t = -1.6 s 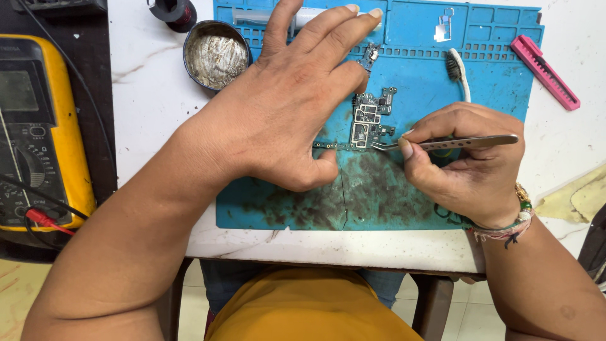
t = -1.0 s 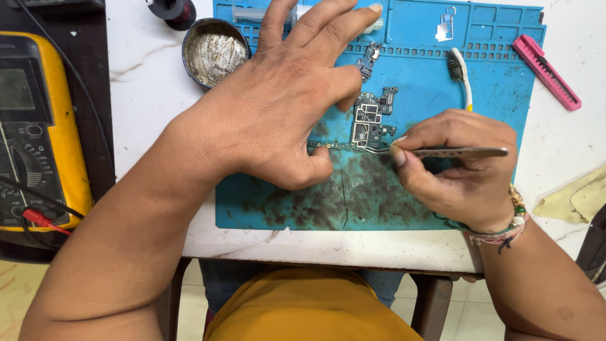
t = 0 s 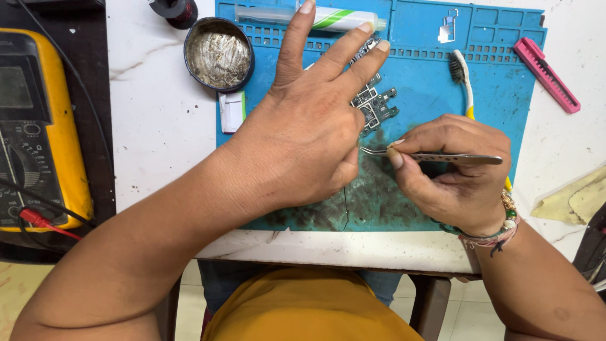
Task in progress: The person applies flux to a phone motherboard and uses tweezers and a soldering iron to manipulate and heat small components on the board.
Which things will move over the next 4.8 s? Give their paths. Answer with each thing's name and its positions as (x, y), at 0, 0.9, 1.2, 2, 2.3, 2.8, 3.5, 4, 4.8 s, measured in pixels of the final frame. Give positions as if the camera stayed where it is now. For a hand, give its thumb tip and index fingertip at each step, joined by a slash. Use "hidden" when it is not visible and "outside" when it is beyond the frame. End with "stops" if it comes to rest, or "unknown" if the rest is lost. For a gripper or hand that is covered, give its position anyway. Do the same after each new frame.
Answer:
green phone motherboard: (372, 108) (374, 111) (374, 112) (374, 112) (375, 112) (374, 111) (373, 108) (366, 95) (366, 95)
curved metal tweezers: (432, 157) (424, 156) (424, 157) (422, 160) (422, 160) (421, 160) (465, 115) (433, 58) (433, 58)
left hand: (349, 144)/(334, 130) (336, 153)/(344, 119) (334, 154)/(347, 115) (339, 152)/(350, 111) (339, 152)/(349, 112) (339, 149)/(348, 112) (337, 147)/(350, 109) outside outside
right hand: (396, 153)/(400, 147) (393, 152)/(395, 144) (393, 152)/(394, 144) (394, 154)/(393, 146) (394, 154)/(393, 146) (393, 154)/(392, 146) (431, 101)/(441, 88) (442, 81)/(485, 48) (448, 95)/(470, 78)

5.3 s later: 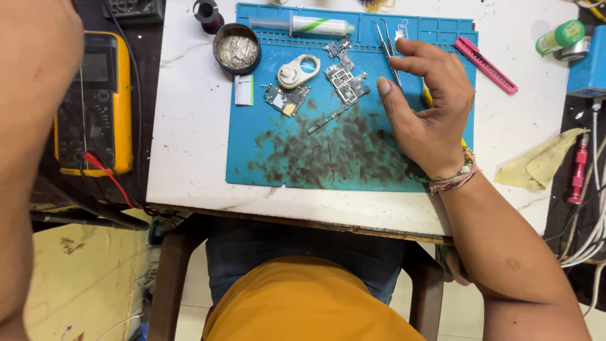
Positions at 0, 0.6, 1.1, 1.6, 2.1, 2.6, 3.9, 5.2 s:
dark-handled soldering iron: hidden hidden (453, 108) (434, 103) (415, 156) (401, 160) (396, 157) (397, 163)
left hand: (89, 132)/(84, 91) (144, 175)/(127, 121) (379, 297)/(374, 222) (334, 166)/(336, 156) (320, 126)/(312, 122) (307, 134)/(322, 123) (306, 135)/(323, 124) (314, 136)/(307, 129)
right hand: (383, 81)/(395, 67) (355, 126)/(365, 107) (430, 116)/(438, 79) (422, 81)/(428, 72) (387, 139)/(399, 131) (378, 150)/(389, 139) (373, 150)/(384, 138) (377, 152)/(383, 146)

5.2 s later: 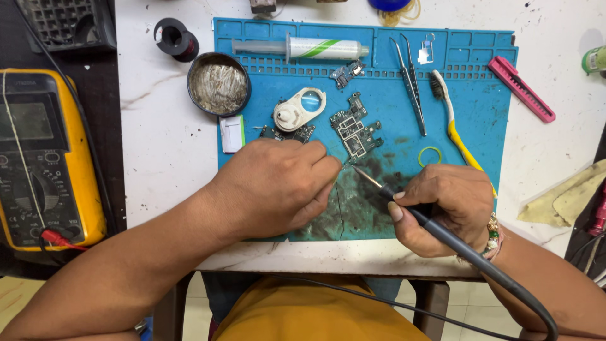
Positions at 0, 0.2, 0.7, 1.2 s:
left hand: (327, 186)/(319, 180) (325, 164)/(322, 155) (321, 99)/outside (322, 106)/outside

